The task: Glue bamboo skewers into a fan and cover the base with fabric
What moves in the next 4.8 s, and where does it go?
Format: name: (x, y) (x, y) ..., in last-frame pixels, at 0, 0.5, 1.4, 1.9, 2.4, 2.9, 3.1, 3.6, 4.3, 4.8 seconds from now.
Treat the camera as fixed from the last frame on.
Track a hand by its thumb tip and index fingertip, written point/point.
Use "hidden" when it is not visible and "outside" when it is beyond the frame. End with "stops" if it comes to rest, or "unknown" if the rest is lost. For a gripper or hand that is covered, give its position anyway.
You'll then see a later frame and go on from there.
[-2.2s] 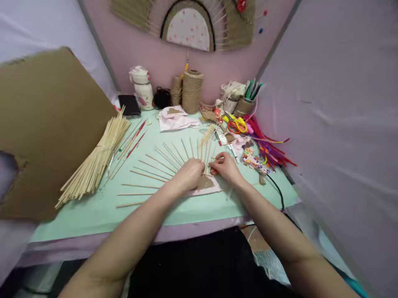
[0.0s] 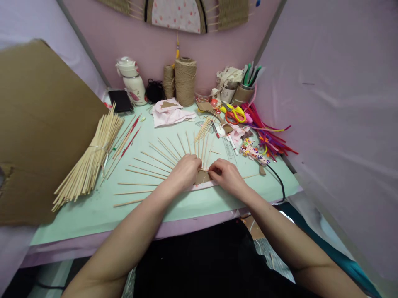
left hand: (160, 165)/(161, 171) (158, 162)/(161, 166) (155, 161)/(157, 165) (160, 164)/(163, 170) (157, 165)/(160, 171) (158, 165)/(159, 171) (160, 166)/(159, 172) (161, 172)/(160, 174) (161, 173)/(159, 174) (162, 176)/(163, 173)
right hand: (175, 170)/(174, 174) (179, 139)/(176, 141) (196, 116)/(194, 120) (183, 142)/(180, 145) (174, 161)/(172, 161) (172, 170)/(168, 172) (173, 171)/(168, 173) (174, 174)/(167, 176) stops

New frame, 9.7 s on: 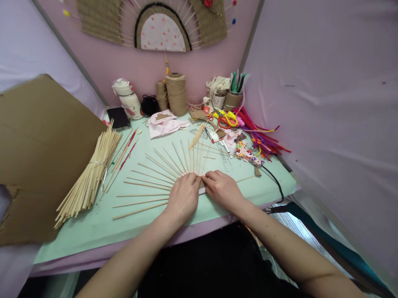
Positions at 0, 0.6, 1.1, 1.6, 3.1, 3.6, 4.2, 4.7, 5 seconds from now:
left hand: (161, 184)/(163, 177) (161, 184)/(164, 177) (159, 183)/(163, 180) (156, 182)/(159, 186) (156, 183)/(159, 186) (156, 184)/(159, 186) (156, 184)/(159, 186) (156, 183)/(160, 185) (156, 183)/(161, 183)
right hand: (170, 182)/(166, 181) (169, 182)/(167, 181) (169, 182)/(167, 182) (170, 182)/(169, 182) (170, 182)/(170, 183) (170, 182)/(170, 183) (170, 183)/(170, 183) (175, 178)/(169, 175) (181, 181)/(175, 178)

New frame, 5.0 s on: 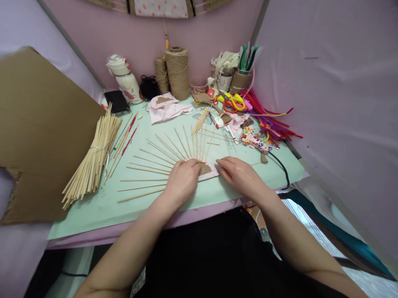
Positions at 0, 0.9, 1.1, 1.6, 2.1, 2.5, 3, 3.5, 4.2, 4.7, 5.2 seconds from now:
left hand: (159, 168)/(164, 169) (157, 160)/(158, 163) (156, 159)/(160, 160) (158, 161)/(159, 165) (160, 162)/(159, 166) (160, 161)/(160, 164) (160, 162)/(160, 165) (160, 161)/(159, 164) (159, 161)/(159, 165) (157, 162)/(159, 167) (157, 162)/(159, 169)
right hand: (184, 167)/(178, 164) (190, 166)/(182, 161) (190, 166)/(182, 161) (180, 168)/(173, 165) (173, 168)/(165, 166) (173, 168)/(164, 166) (173, 168)/(166, 167) (172, 169)/(166, 164) (172, 170)/(167, 166) (171, 168)/(170, 171) (171, 168)/(170, 170)

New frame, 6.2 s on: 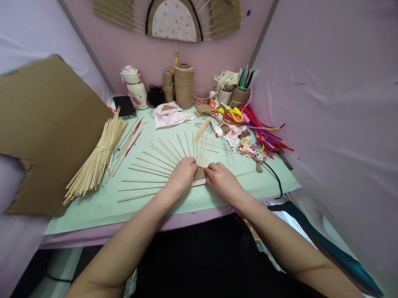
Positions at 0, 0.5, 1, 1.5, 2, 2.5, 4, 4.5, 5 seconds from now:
short bamboo skewer piece: (201, 167) (201, 167) (201, 167) (201, 167) (201, 168) (201, 168) (198, 167) (189, 162) (183, 159)
left hand: (157, 166)/(159, 173) (158, 167)/(160, 172) (158, 166)/(159, 172) (158, 167)/(160, 172) (158, 166)/(160, 172) (158, 167)/(160, 172) (158, 167)/(160, 172) (158, 170)/(162, 171) (157, 169)/(163, 164)
right hand: (170, 173)/(169, 177) (170, 173)/(169, 176) (170, 174)/(170, 176) (170, 173)/(170, 177) (170, 173)/(169, 176) (170, 173)/(170, 177) (171, 173)/(168, 174) (173, 171)/(165, 167) (172, 171)/(163, 164)

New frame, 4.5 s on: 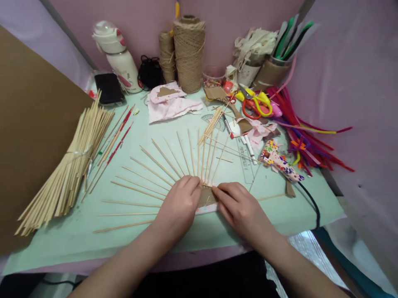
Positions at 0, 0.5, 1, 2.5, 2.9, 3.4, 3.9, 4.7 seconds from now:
short bamboo skewer piece: (207, 185) (198, 180) stops

